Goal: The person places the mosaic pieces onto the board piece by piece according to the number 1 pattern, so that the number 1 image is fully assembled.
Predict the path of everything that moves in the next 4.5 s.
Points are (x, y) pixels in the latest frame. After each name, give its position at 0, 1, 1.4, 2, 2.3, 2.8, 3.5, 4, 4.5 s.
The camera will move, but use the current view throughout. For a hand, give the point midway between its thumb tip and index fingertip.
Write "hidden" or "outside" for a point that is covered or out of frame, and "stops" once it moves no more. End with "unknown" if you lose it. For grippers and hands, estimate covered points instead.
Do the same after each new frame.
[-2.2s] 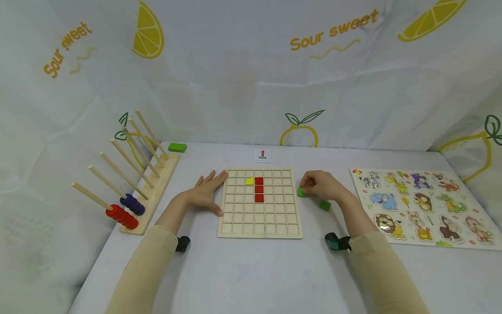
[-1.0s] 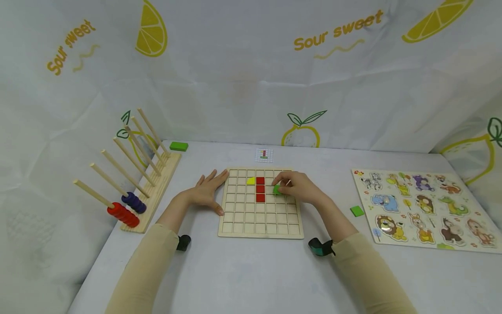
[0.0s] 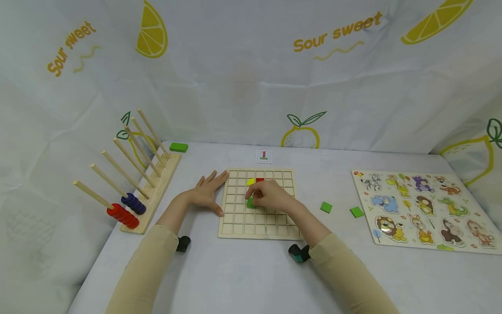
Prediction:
right hand: (254, 203) (255, 207) (255, 208) (255, 207) (258, 202) (271, 193) (306, 184) (327, 193) (336, 206)

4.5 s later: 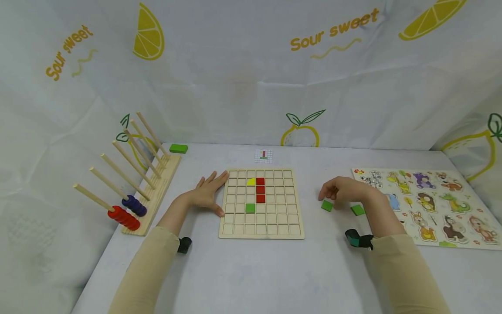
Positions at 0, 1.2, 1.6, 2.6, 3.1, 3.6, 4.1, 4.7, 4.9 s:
green square mosaic tile: (327, 206) (325, 205) (326, 204) (309, 196) (297, 193) (283, 197) (272, 198) (262, 204) (261, 205)
right hand: (336, 204) (334, 208) (335, 207) (316, 199) (304, 194) (289, 196) (278, 196) (267, 203) (266, 204)

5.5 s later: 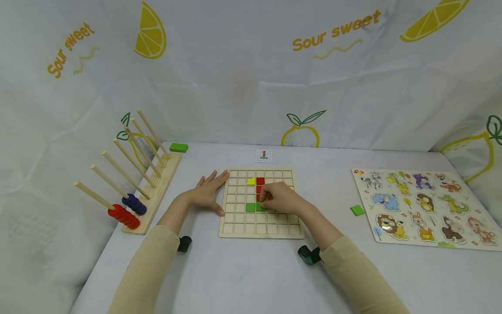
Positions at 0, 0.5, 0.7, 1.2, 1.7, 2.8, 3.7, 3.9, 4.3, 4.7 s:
right hand: (267, 206) (267, 207) (267, 207) (267, 206) (286, 191) (348, 202) (358, 209) (358, 208) (355, 207) (353, 208)

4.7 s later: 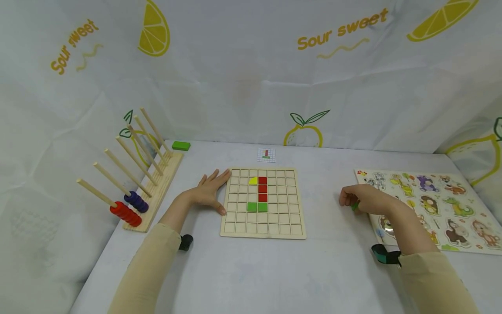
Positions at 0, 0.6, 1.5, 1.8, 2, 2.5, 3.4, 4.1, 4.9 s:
green square mosaic tile: (355, 206) (338, 198) (310, 191) (303, 190) (298, 189) (287, 191) (275, 204) (273, 207) (273, 208)
right hand: (356, 209) (340, 201) (315, 196) (309, 193) (304, 192) (291, 192) (278, 205) stops

